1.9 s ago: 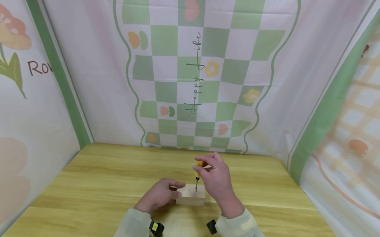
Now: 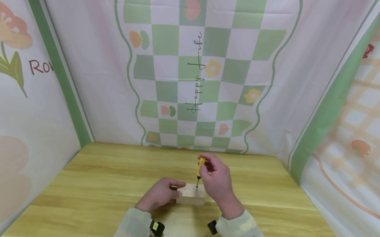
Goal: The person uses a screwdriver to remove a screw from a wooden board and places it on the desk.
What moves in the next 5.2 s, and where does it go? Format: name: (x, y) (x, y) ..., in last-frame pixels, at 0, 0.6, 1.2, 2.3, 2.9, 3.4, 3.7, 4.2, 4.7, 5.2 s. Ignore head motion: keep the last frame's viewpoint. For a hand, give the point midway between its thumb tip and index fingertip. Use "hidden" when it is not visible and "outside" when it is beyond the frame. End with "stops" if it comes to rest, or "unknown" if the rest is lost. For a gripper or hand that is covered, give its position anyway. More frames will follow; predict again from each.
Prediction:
yellow-handled screwdriver: (200, 172) (199, 174) (200, 174) (202, 173) (203, 172) (205, 172) (217, 165) (247, 178) (246, 201) (244, 204)
right hand: (207, 161) (204, 163) (203, 163) (207, 160) (212, 160) (215, 160) (230, 153) (256, 165) (250, 186) (248, 190)

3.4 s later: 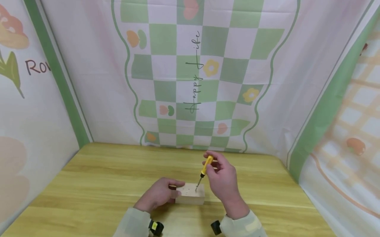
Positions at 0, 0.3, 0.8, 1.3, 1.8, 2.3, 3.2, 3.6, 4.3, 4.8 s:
yellow-handled screwdriver: (204, 170) (216, 164) (246, 176) (245, 200) stops
left hand: (191, 190) (191, 190) (192, 190) (192, 190) (192, 190) (191, 190) (191, 190) (192, 190) (202, 184) (207, 184)
right hand: (214, 159) (229, 152) (255, 163) (249, 185) (247, 189) (255, 166) (212, 186) (208, 190) stops

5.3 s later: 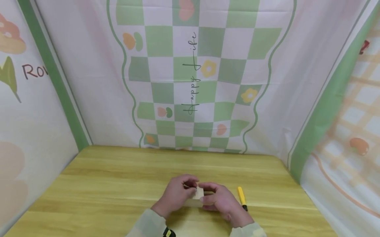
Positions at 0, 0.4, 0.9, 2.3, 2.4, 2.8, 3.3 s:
left hand: (206, 185) (204, 185) (202, 181) (152, 184) stops

